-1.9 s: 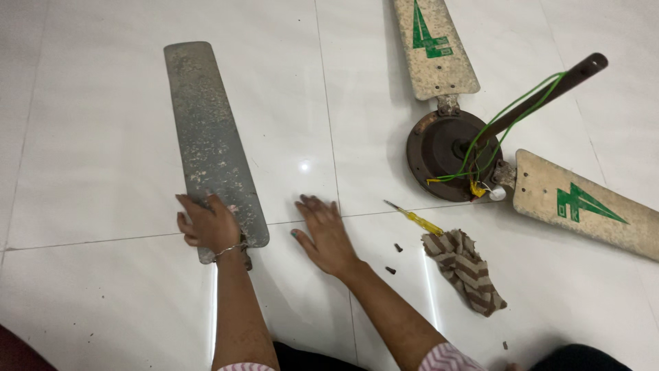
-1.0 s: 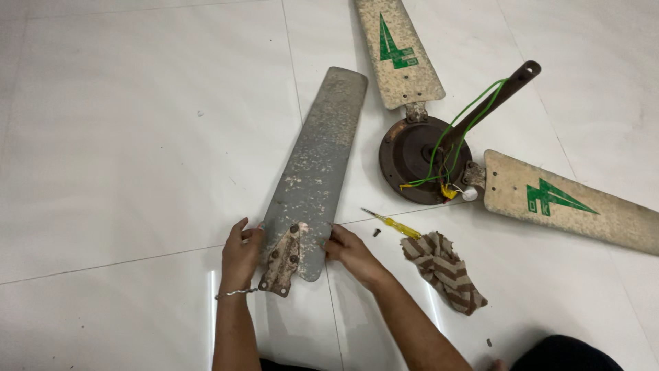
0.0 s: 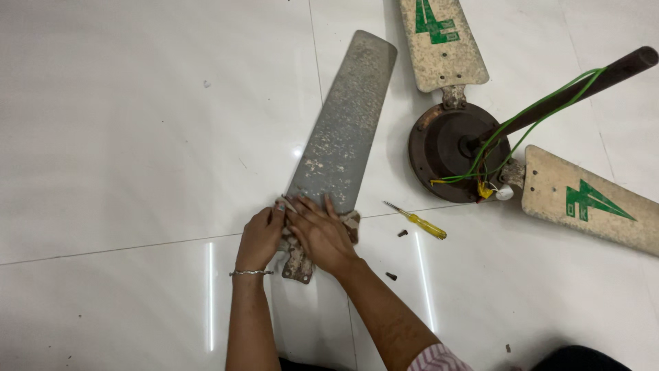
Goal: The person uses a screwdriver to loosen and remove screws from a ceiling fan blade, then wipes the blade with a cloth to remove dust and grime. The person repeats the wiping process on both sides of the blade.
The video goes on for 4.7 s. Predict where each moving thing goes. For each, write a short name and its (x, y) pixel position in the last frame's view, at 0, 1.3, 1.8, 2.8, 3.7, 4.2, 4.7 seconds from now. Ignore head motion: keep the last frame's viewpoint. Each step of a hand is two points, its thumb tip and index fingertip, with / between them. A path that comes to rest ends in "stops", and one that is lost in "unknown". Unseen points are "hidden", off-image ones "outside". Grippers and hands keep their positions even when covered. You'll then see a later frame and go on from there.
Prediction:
detached grey fan blade: (339, 149) (331, 144) (331, 148) (335, 156) (315, 162) (307, 177) (299, 177)
brown striped cloth: (319, 227) (312, 202) (331, 148) (335, 161) (318, 191) (323, 194) (290, 180)
left hand: (283, 207)/(284, 225) (259, 190)/(282, 214) (282, 199)/(283, 221) (286, 212)/(283, 209) (260, 204)/(243, 186) (269, 215)/(239, 193) (293, 231)/(265, 207)
right hand: (294, 229)/(291, 213) (295, 213)/(289, 205) (325, 151)/(314, 144) (338, 163)/(343, 138) (325, 214)/(313, 185) (324, 210)/(316, 183) (296, 208)/(282, 181)

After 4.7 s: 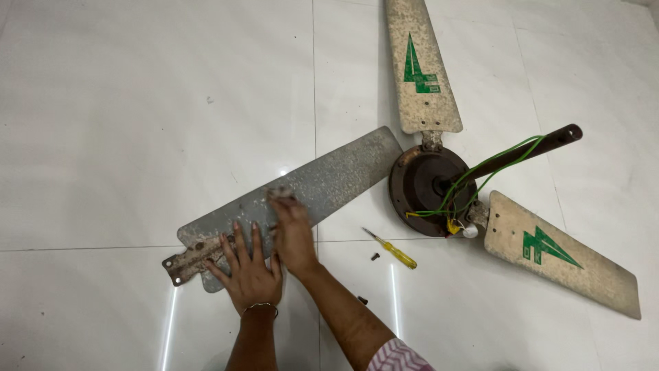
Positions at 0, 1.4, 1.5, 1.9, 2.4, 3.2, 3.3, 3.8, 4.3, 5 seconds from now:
brown striped cloth: (282, 203) (334, 171) (343, 172) (346, 188) (320, 181) (366, 168) (359, 167) (339, 185) (370, 159) (382, 152)
yellow screwdriver: (391, 248) (400, 235) (400, 238) (398, 252) stops
right hand: (284, 230)/(274, 203) (328, 182)/(319, 157) (337, 177)/(330, 155) (359, 194)/(363, 187) (342, 153)/(337, 162) (360, 161)/(359, 151) (340, 171)/(342, 162) (336, 197)/(318, 177) (367, 175)/(355, 141) (363, 156)/(380, 135)

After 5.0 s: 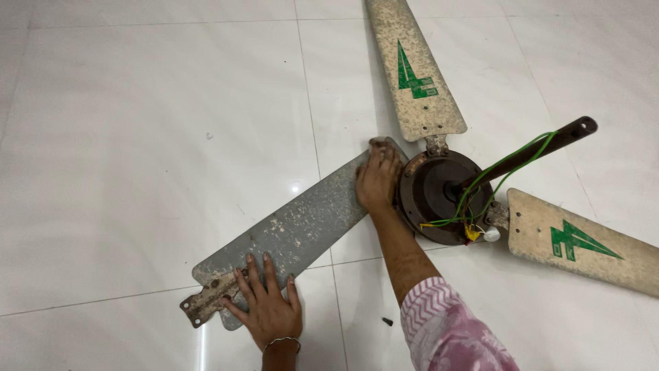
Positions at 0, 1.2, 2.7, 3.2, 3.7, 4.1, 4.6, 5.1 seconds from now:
brown striped cloth: (382, 158) (386, 163) (375, 171) (319, 206) (380, 141) (343, 191) (384, 153) (296, 232)
right hand: (364, 164)/(379, 140) (357, 162)/(388, 143) (352, 179)/(365, 154) (297, 228)/(294, 207) (361, 145)/(366, 125) (315, 209)/(320, 182) (367, 160)/(377, 138) (285, 261)/(273, 236)

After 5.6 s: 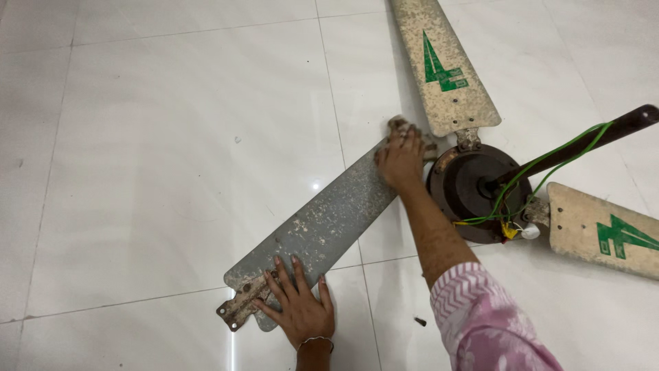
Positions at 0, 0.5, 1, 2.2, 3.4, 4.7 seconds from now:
brown striped cloth: (406, 141) (359, 200) (366, 199) (375, 193) (351, 204) (399, 163)
right hand: (381, 148)/(395, 125) (340, 228)/(335, 193) (344, 210)/(349, 181) (357, 212)/(350, 181) (331, 223)/(327, 194) (383, 166)/(388, 142)

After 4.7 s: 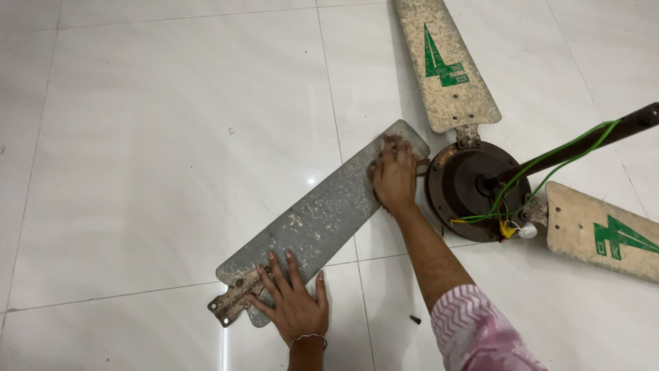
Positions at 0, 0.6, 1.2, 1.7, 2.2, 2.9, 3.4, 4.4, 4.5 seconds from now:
brown striped cloth: (396, 160) (324, 226) (329, 208) (412, 154) (382, 196) (367, 198) (393, 165) (336, 211) (330, 217)
right hand: (380, 162)/(386, 138) (308, 250)/(297, 228) (319, 222)/(300, 220) (392, 155)/(412, 131) (361, 211)/(362, 185) (336, 218)/(346, 186) (369, 162)/(383, 142) (322, 228)/(312, 208) (323, 241)/(308, 217)

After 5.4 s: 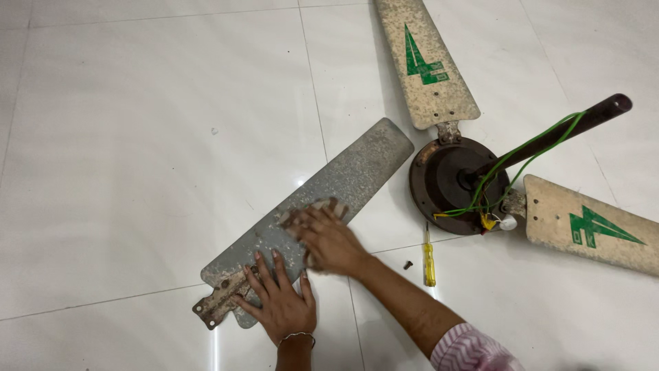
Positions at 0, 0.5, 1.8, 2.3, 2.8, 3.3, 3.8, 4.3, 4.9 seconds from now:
detached grey fan blade: (307, 218) (307, 215) (308, 217) (311, 222) (321, 192) (323, 191) (327, 189) (332, 192) (335, 194)
brown striped cloth: (314, 220) (339, 185) (354, 171) (340, 216) (371, 158) (296, 227) (279, 209) (326, 203) (335, 224)
left hand: (302, 273)/(273, 252) (302, 272)/(274, 252) (302, 272)/(274, 251) (273, 281)/(224, 280) (253, 276)/(212, 266) (255, 278)/(220, 264) (255, 279)/(227, 258) stops
right hand: (313, 260)/(288, 224) (328, 198)/(312, 177) (331, 181)/(332, 156) (320, 228)/(314, 205) (353, 160)/(351, 141) (277, 251)/(274, 238) (262, 225)/(256, 223) (312, 203)/(301, 199) (326, 230)/(312, 225)

